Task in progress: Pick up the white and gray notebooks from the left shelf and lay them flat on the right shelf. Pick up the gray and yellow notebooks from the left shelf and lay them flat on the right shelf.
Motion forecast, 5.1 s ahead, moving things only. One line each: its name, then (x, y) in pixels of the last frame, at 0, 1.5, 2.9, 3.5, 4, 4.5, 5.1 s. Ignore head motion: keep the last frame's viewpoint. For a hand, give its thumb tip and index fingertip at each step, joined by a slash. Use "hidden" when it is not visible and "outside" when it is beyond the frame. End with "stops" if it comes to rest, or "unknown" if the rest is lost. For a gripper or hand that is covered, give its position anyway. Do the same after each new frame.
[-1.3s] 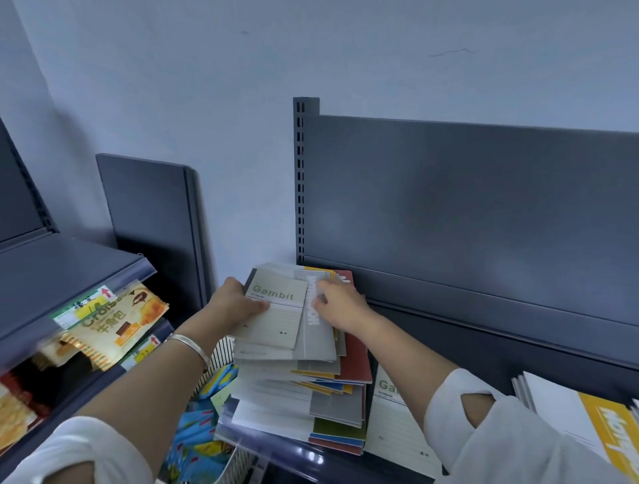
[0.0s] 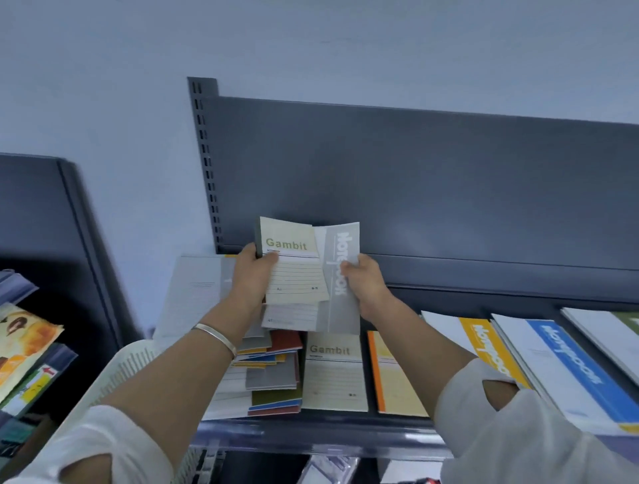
small white Gambit notebook: (293, 261) (348, 367) (339, 370) stops
gray-striped notebook: (327, 284) (418, 355) (482, 373) stops
gray-striped notebook: (198, 294) (198, 294) (198, 294) (198, 294) (210, 295) (195, 257) (350, 277)
yellow-striped notebook: hidden (264, 289) (264, 289) (264, 289) (258, 274) (255, 271) (387, 269)
left hand: (275, 252)/(274, 247) (351, 367)/(342, 346) (430, 347)/(420, 327) (208, 303)/(193, 275) (189, 294)/(169, 286) (166, 262)/(155, 254) (322, 274)/(313, 249)
right hand: (342, 267)/(335, 263) (448, 328)/(437, 314) (453, 344)/(440, 327) (285, 299)/(282, 301) (251, 295)/(252, 307) (251, 268)/(245, 275) (409, 272)/(400, 275)

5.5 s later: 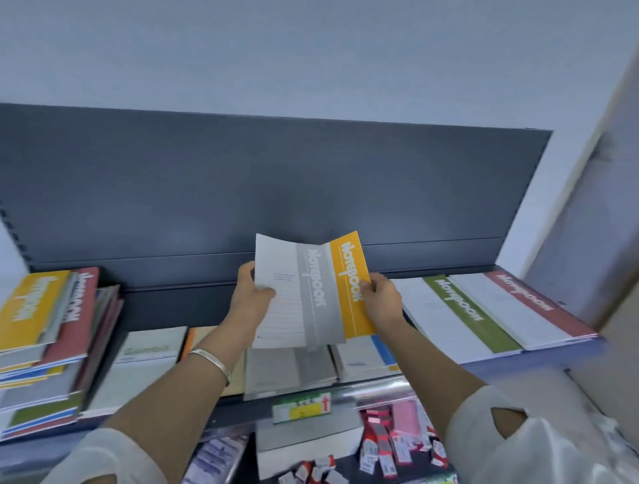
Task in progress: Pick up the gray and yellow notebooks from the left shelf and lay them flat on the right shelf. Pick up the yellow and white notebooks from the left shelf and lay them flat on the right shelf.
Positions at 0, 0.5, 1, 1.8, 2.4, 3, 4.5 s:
gray-striped notebook: (296, 293) (302, 301) (289, 329) stops
yellow-striped notebook: (344, 286) (363, 331) (364, 334) (366, 324) stops
yellow-striped notebook: (20, 311) (20, 311) (20, 311) (20, 311) (20, 311) (5, 318) (118, 267)
small yellow Gambit notebook: hidden hidden hidden hidden hidden (50, 306) (165, 295)
left hand: (267, 291)/(263, 264) (280, 296)/(274, 268) (266, 323)/(267, 297) (265, 318)/(267, 300) (43, 302)/(45, 281) outside (83, 272)/(78, 265)
right hand: (365, 280)/(361, 280) (394, 323)/(394, 313) (354, 331)/(349, 324) (331, 310)/(325, 297) (117, 289)/(114, 280) (61, 297)/(70, 307) (166, 281)/(174, 274)

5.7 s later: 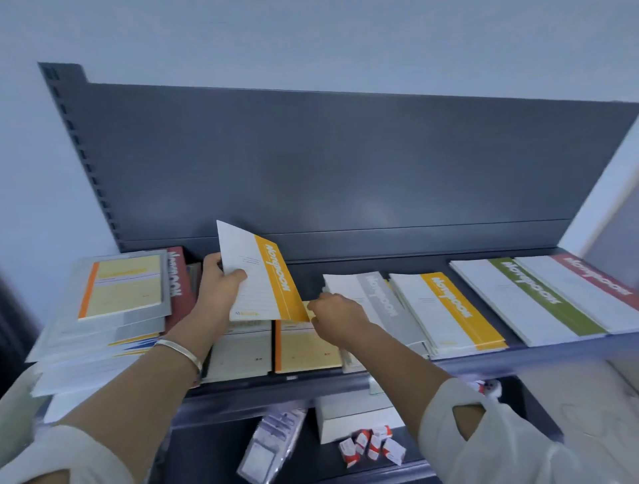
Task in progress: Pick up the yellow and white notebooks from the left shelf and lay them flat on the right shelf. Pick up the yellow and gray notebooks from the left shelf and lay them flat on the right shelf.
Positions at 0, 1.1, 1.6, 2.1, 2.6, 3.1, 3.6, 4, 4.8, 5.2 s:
yellow-striped notebook: (258, 276) (458, 312) stops
small yellow Gambit notebook: (122, 285) (122, 285) (122, 285) (122, 285) (122, 285) (131, 281) (104, 288) (88, 282) (84, 277) (198, 254)
gray-striped notebook: (105, 319) (105, 319) (105, 319) (105, 319) (105, 319) (105, 319) (157, 303) (154, 292) (155, 284) (242, 257)
left hand: (242, 273)/(233, 256) (449, 317)/(426, 298) (439, 303)/(424, 287) (306, 288)/(301, 273) (155, 299)/(142, 274) (126, 290)/(92, 273) (95, 308)/(57, 301) (67, 288)/(60, 294) (64, 283)/(55, 272) (188, 266)/(177, 247)
right hand: (323, 314)/(316, 311) (510, 301)/(495, 294) (493, 294)/(481, 286) (352, 282)/(345, 274) (225, 276)/(218, 272) (190, 271)/(185, 270) (145, 283)/(158, 276) (170, 263)/(162, 263) (173, 263)/(170, 264) (277, 240)/(274, 246)

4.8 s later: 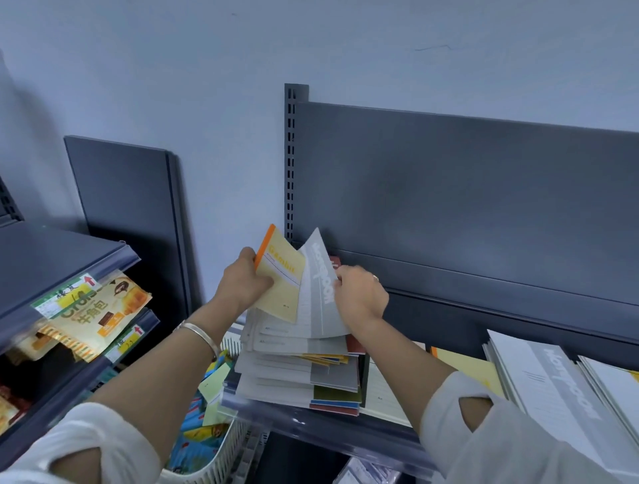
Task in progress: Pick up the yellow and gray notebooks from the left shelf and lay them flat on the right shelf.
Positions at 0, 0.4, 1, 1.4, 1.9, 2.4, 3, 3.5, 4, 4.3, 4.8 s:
small yellow Gambit notebook: (279, 273) (381, 280) (571, 356) (540, 347) (525, 354) (542, 356) (564, 394) (483, 396) (479, 398) (474, 390) (474, 390)
gray-striped notebook: (315, 289) (433, 295) outside (589, 406) (560, 411) (555, 410) stops
left hand: (264, 275)/(260, 264) (369, 289)/(362, 267) (543, 351)/(536, 328) (518, 342)/(501, 316) (504, 348)/(487, 324) (520, 345)/(502, 323) (532, 380)/(513, 352) (464, 387)/(443, 352) (467, 388)/(445, 357) (444, 344)/(429, 333) (304, 314)/(294, 295)
right hand: (347, 279)/(343, 279) (464, 285)/(460, 290) outside (636, 396)/(621, 381) (596, 427)/(571, 413) (604, 413)/(575, 392) (618, 402)/(588, 379) (556, 379)/(534, 355) (529, 370)/(510, 349) (488, 337)/(473, 325) (377, 311)/(373, 318)

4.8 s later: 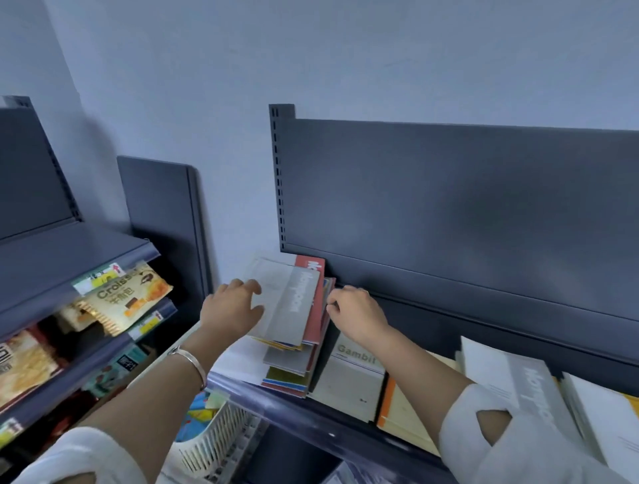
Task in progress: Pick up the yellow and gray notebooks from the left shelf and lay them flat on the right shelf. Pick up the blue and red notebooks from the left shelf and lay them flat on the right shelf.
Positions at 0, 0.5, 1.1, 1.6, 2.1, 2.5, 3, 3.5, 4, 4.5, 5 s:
gray-striped notebook: (280, 299) (273, 294) (291, 287) (307, 279) (472, 331) outside outside outside stops
yellow-striped notebook: hidden (236, 295) (248, 297) (247, 277) (402, 310) (538, 363) (536, 411) (526, 423) (519, 416) stops
left hand: (264, 300)/(260, 285) (244, 285)/(236, 275) (242, 292)/(236, 281) (231, 262)/(235, 254) (394, 307)/(380, 285) (507, 355)/(490, 315) (506, 395)/(494, 334) (497, 408)/(492, 389) (432, 352)/(434, 336) (273, 290)/(268, 274) (249, 289)/(229, 274)
right hand: (331, 304)/(331, 310) (298, 298)/(310, 289) (319, 285)/(326, 282) (337, 280)/(339, 278) (522, 349)/(520, 342) outside outside/(627, 456) (634, 470)/(628, 455) (507, 368)/(498, 354) (321, 296)/(322, 287) (292, 298)/(313, 283)

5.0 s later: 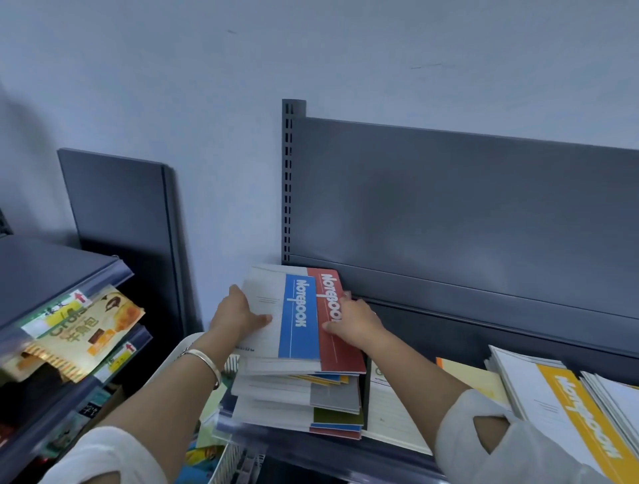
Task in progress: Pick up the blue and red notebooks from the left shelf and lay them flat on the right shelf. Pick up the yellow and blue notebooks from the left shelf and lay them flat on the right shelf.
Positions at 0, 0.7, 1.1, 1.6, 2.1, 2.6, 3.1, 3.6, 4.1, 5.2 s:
blue-striped notebook: (281, 313) (293, 274) (383, 288) (616, 362) outside outside outside outside outside outside
large red-striped notebook: (329, 319) (343, 281) (448, 300) outside outside outside outside outside outside outside
left hand: (270, 315)/(240, 297) (266, 271)/(266, 263) (358, 288)/(357, 270) (585, 369)/(573, 326) outside outside outside outside outside outside/(618, 383)
right hand: (322, 322)/(337, 301) (362, 275)/(362, 272) (474, 301)/(474, 300) outside outside outside outside outside outside outside

